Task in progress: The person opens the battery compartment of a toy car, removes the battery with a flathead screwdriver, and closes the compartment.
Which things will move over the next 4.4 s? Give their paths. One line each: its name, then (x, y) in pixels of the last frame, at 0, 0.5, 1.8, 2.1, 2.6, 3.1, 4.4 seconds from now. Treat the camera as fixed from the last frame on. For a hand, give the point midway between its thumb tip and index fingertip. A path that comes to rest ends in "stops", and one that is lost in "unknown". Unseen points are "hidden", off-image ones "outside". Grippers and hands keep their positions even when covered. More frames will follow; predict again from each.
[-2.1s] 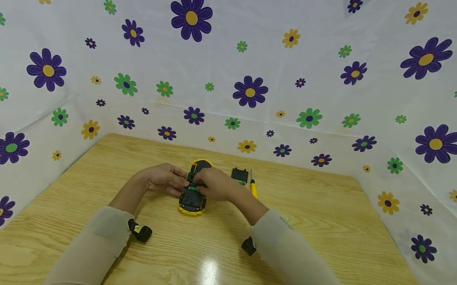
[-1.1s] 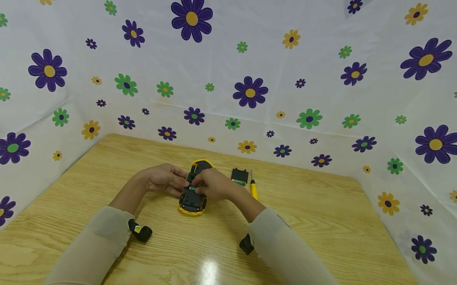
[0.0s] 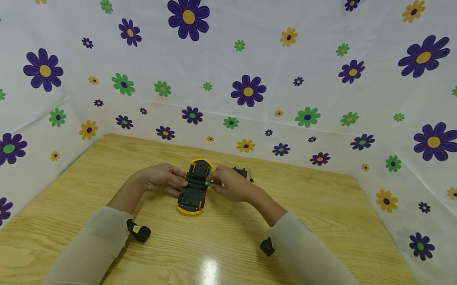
green battery: (211, 184) (225, 191) (234, 194) stops
right hand: (211, 183) (224, 190) (233, 193) (234, 192) (238, 182) (242, 172) (242, 169)

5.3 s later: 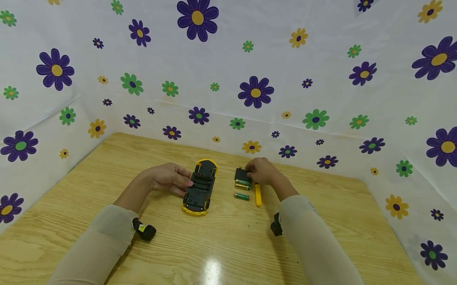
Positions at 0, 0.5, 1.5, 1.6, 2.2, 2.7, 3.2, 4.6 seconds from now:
black battery cover: (243, 175) (244, 174) (244, 173) (244, 171) (240, 167) (229, 167) (217, 170) (202, 182)
right hand: (247, 170) (247, 168) (249, 168) (249, 167) (245, 162) (234, 161) (223, 162) (209, 173)

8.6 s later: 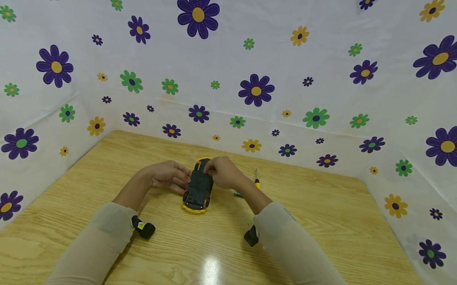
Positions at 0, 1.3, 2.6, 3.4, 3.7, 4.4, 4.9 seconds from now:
right hand: (208, 172) (208, 177) (209, 177) (207, 177) (201, 176) stops

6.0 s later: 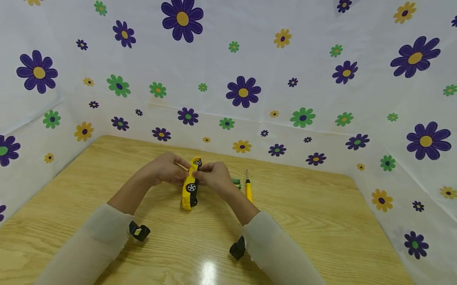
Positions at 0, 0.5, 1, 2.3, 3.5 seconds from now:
right hand: (197, 171) (198, 171) (203, 170) (210, 179) (210, 183)

